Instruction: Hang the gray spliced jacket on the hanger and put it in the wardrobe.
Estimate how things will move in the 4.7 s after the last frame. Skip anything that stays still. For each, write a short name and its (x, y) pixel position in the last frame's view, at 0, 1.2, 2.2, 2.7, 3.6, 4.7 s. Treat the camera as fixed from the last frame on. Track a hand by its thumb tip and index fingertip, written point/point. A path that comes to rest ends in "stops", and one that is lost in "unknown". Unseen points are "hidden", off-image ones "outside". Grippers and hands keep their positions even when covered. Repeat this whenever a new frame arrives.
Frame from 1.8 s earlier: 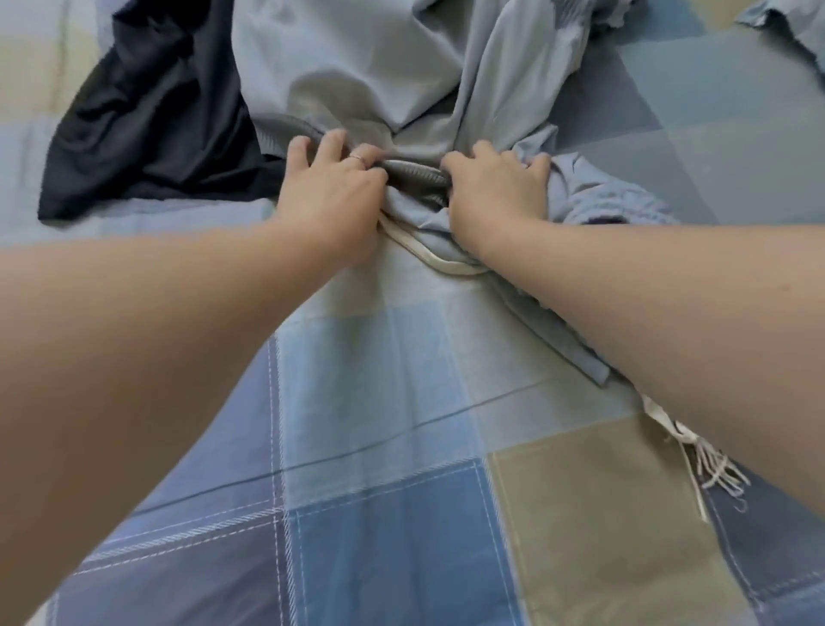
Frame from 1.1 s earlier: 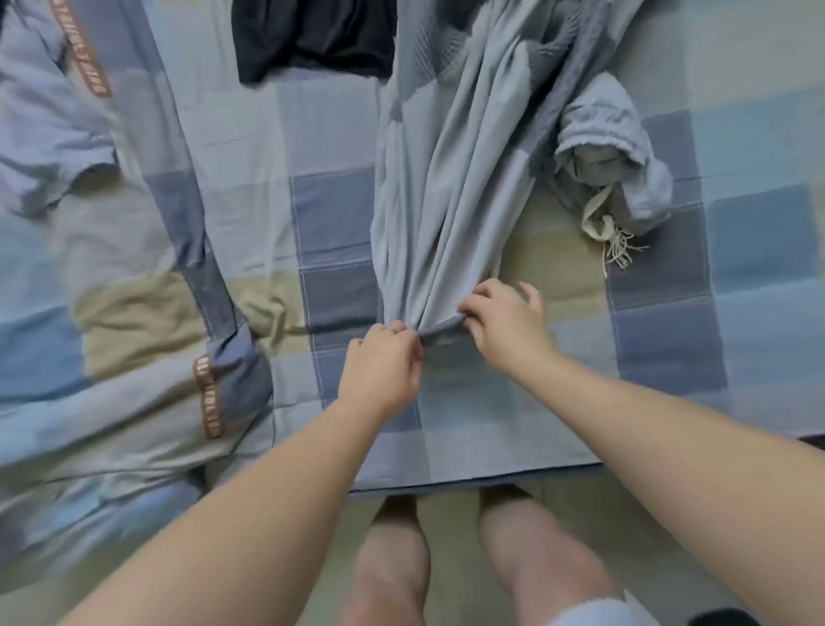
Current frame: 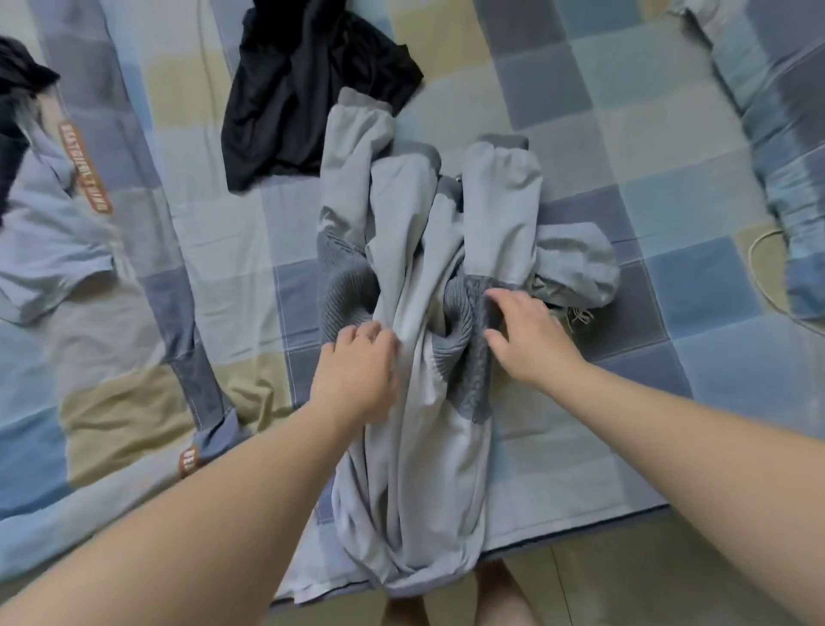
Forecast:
left hand: (393, 363)/(389, 341) (428, 311)/(418, 311) unknown
right hand: (486, 329)/(488, 292) (469, 301)/(467, 308) unknown

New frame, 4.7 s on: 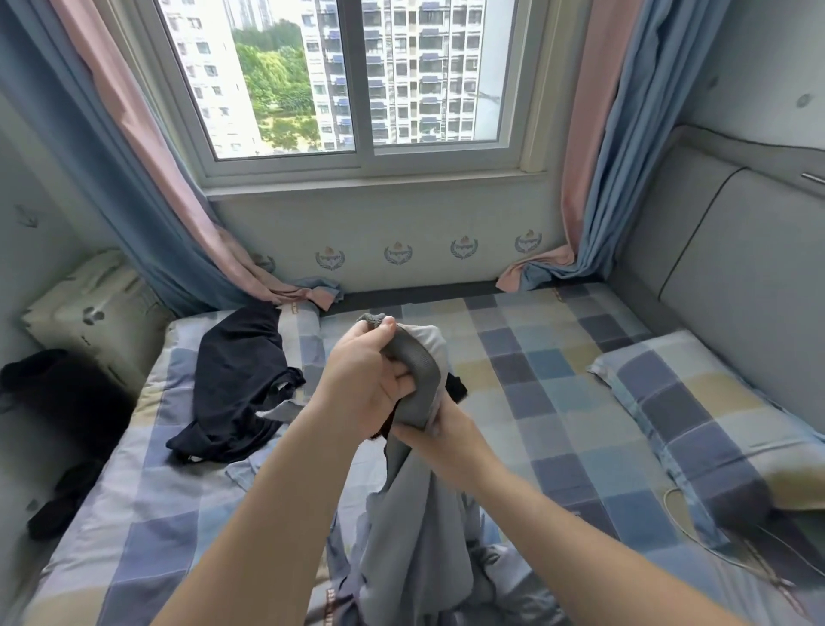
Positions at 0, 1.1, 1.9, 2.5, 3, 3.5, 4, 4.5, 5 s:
gray spliced jacket: (415, 497) (441, 489) (416, 542) (436, 516) (450, 542) (394, 508) (413, 498) (434, 518) (411, 555)
left hand: (392, 323)/(398, 327) (456, 433)/(425, 446) (402, 361)/(422, 373) (346, 361)/(361, 367) (491, 488)/(475, 459) (359, 369)/(377, 390) (390, 391)/(394, 393) (420, 465)/(427, 489) (405, 417)/(414, 420)
right hand: (395, 428)/(407, 403) (470, 321)/(461, 328) (393, 444)/(411, 414) (521, 435)/(511, 436) (475, 370)/(455, 377) (392, 522)/(409, 446) (481, 441)/(481, 460) (452, 394)/(445, 385) (424, 535)/(453, 482)

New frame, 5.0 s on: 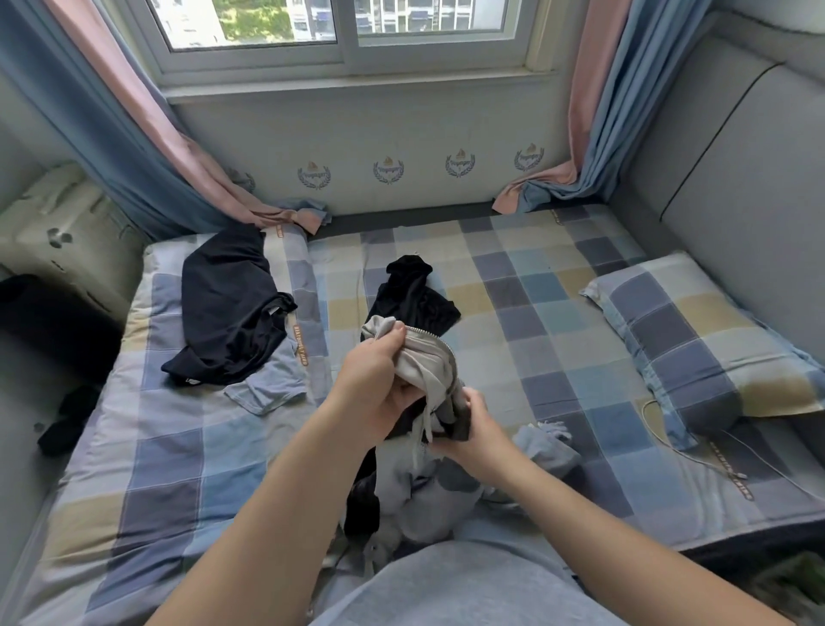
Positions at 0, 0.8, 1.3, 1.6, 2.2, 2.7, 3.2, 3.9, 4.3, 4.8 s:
gray spliced jacket: (412, 458) (461, 425) (446, 406) (425, 458) (425, 455) (446, 453) (448, 447) (432, 472) (438, 463) (442, 304)
left hand: (405, 329)/(414, 332) (429, 390)/(416, 380) (420, 378)/(431, 393) (403, 356)/(423, 371) (386, 347)/(409, 382) (436, 370)/(437, 328) (418, 353)/(413, 379) (383, 350)/(383, 378) (357, 373)/(377, 359) (363, 127)/(369, 149)
right hand: (424, 441)/(451, 394) (505, 287)/(490, 295) (482, 296)/(476, 285) (462, 358)/(457, 355) (484, 395)/(476, 402) (456, 367)/(472, 390) (491, 328)/(497, 356) (521, 397)/(512, 395) (549, 366)/(523, 349) (655, 120)/(627, 132)

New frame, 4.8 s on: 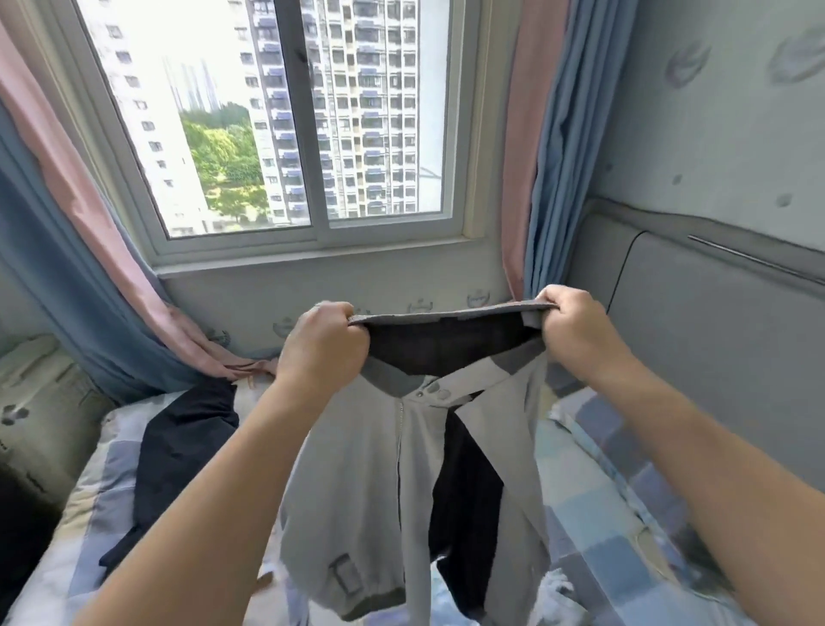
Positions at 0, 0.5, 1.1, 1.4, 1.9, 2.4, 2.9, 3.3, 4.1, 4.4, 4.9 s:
gray spliced jacket: (419, 471) (590, 508) hidden hidden hidden hidden hidden hidden hidden hidden hidden
left hand: (346, 334)/(350, 345) (557, 315)/(538, 339) unknown
right hand: (553, 317)/(537, 325) (779, 346)/(770, 335) unknown

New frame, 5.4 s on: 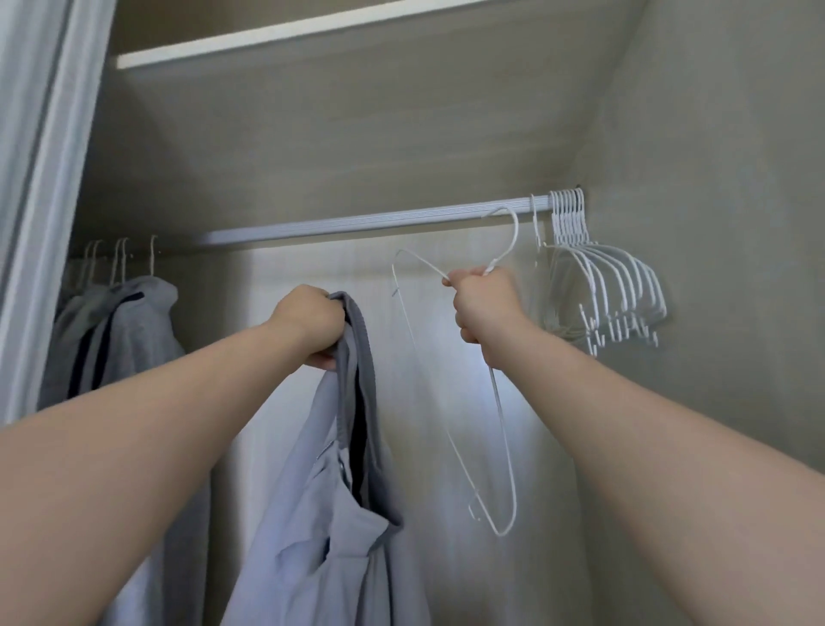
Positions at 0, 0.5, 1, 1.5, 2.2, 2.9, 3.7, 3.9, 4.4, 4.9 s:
gray spliced jacket: (329, 503) (215, 612) hidden hidden hidden hidden hidden hidden hidden hidden
white wire hanger: (464, 368) (455, 339) hidden hidden hidden hidden hidden hidden hidden hidden
left hand: (331, 316)/(343, 326) outside unknown
right hand: (459, 285)/(451, 285) (454, 185)/(444, 174) unknown

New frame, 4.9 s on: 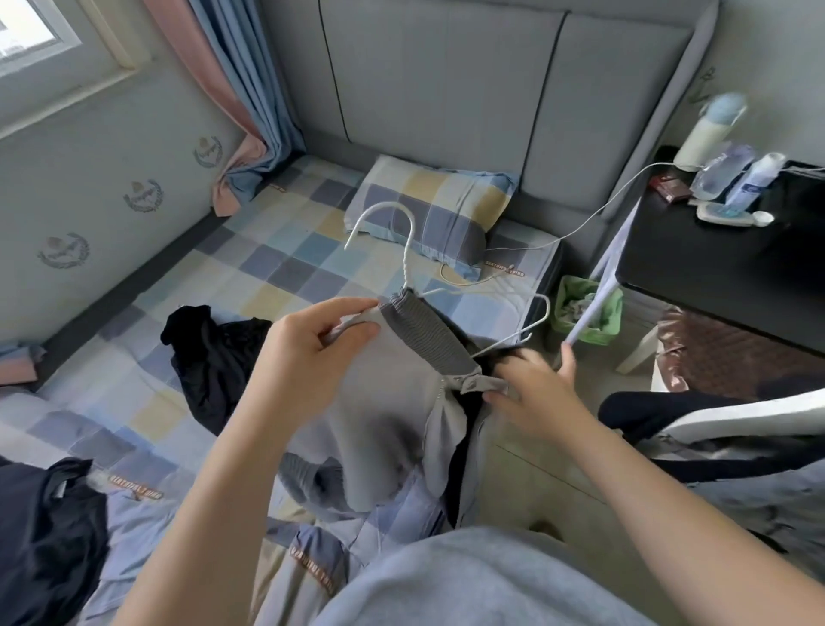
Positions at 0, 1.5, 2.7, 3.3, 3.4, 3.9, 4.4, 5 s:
gray spliced jacket: (387, 419) (382, 412) (469, 415) (463, 399) (462, 404) (445, 400) (480, 409) (452, 420)
white wire hanger: (412, 323) (361, 327) (507, 327) (537, 310) (526, 331) (509, 312) (528, 305) (538, 331)
left hand: (370, 322)/(380, 303) (311, 332)/(324, 333) (338, 303)/(353, 306) (282, 316)/(305, 306) (265, 308)/(293, 288) (315, 272)/(327, 248) (346, 300)/(349, 263) (346, 254)/(338, 276)
right hand: (483, 388)/(491, 392) (513, 340)/(540, 348) (500, 296)/(500, 322) (529, 283)/(527, 308) (515, 310)/(514, 331) (498, 291)/(486, 309) (519, 271)/(508, 298) (525, 307)/(524, 328)

